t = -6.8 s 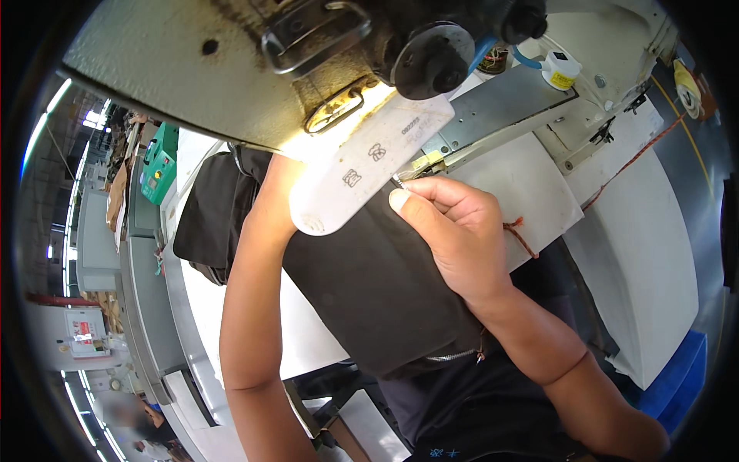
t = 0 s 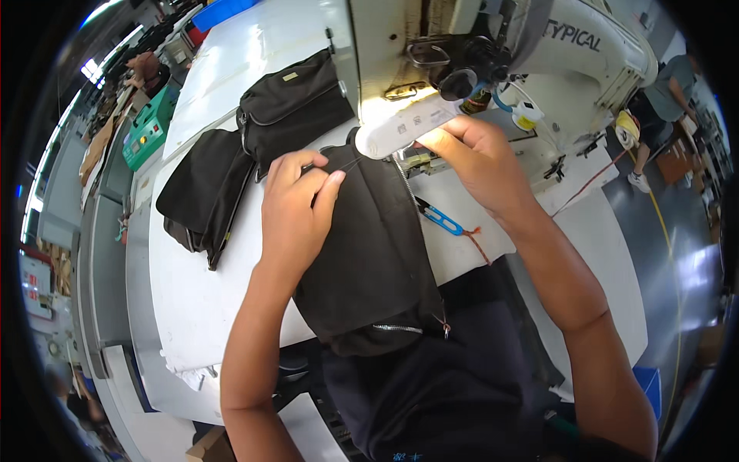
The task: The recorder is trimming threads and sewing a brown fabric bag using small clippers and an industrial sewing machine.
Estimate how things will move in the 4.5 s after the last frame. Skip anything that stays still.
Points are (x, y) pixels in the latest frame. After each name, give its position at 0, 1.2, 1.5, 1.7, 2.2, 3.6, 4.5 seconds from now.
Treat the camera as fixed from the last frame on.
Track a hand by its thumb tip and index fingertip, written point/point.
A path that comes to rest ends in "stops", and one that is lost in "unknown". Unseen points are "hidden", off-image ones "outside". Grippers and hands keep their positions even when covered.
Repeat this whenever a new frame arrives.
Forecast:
dark brown zippered fabric bag with metal clasp: (364, 245) (382, 245) (380, 233) (383, 231) (383, 268) (356, 242) (356, 242)
left hand: (341, 176)/(330, 183) (399, 244)/(380, 201) (395, 244)/(380, 209) (393, 236)/(382, 209) (397, 187)/(383, 192) (307, 385)/(330, 382) (391, 320)/(387, 312)
right hand: (418, 137)/(421, 148) (401, 195)/(382, 196) (419, 196)/(401, 211) (414, 233)/(403, 226) (417, 246)/(410, 225) (443, 228)/(444, 232) (501, 400)/(487, 405)

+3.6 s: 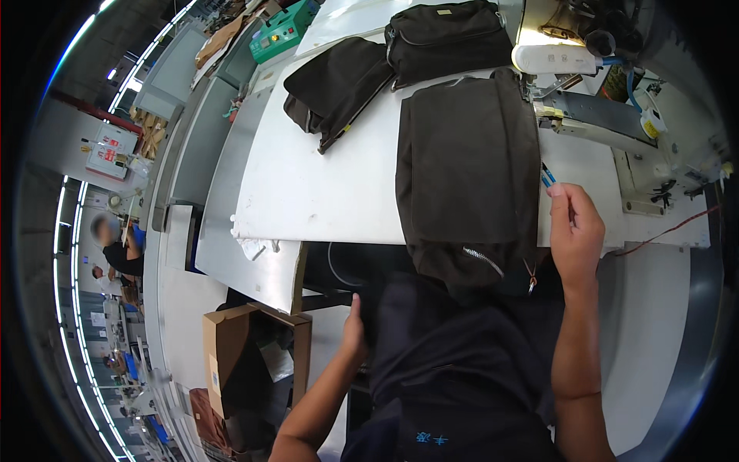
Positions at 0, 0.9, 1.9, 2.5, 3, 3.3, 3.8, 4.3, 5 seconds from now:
left hand: (357, 297)/(379, 305) (479, 248)/(480, 236) (506, 189)/(495, 187) (499, 188)/(491, 179) (510, 196)/(511, 171) (523, 198)/(538, 182) (517, 194)/(512, 191) (508, 186)/(510, 178) (510, 190)/(533, 163)
right hand: (556, 190)/(554, 196) (551, 365)/(538, 361) (537, 183)/(537, 189) (530, 174)/(541, 178) (542, 226)/(552, 229) (540, 232)/(545, 232) (548, 183)/(536, 185) (535, 183)/(520, 190) (533, 189)/(522, 193)

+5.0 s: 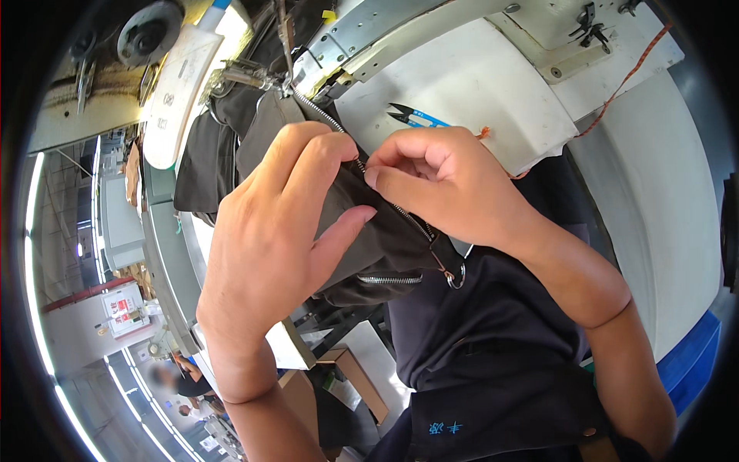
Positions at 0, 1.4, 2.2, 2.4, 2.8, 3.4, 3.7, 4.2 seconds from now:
dark brown zippered fabric bag with metal clasp: (346, 194) (348, 203) (348, 213) (356, 214) (358, 209) (354, 215) (357, 216) (369, 216)
left hand: (346, 206)/(336, 165) (359, 145)/(354, 140) (358, 155)/(350, 150) (354, 157)/(346, 146) (349, 146)/(349, 143) (362, 151)/(358, 155) (337, 160)/(336, 153) (354, 147)/(342, 139)
right hand: (374, 180)/(374, 185) (386, 130)/(383, 141) (377, 136)/(376, 144) (378, 136)/(378, 144) (379, 139)/(379, 147) (379, 137)/(378, 145) (366, 150)/(368, 153) (387, 145)/(382, 150)

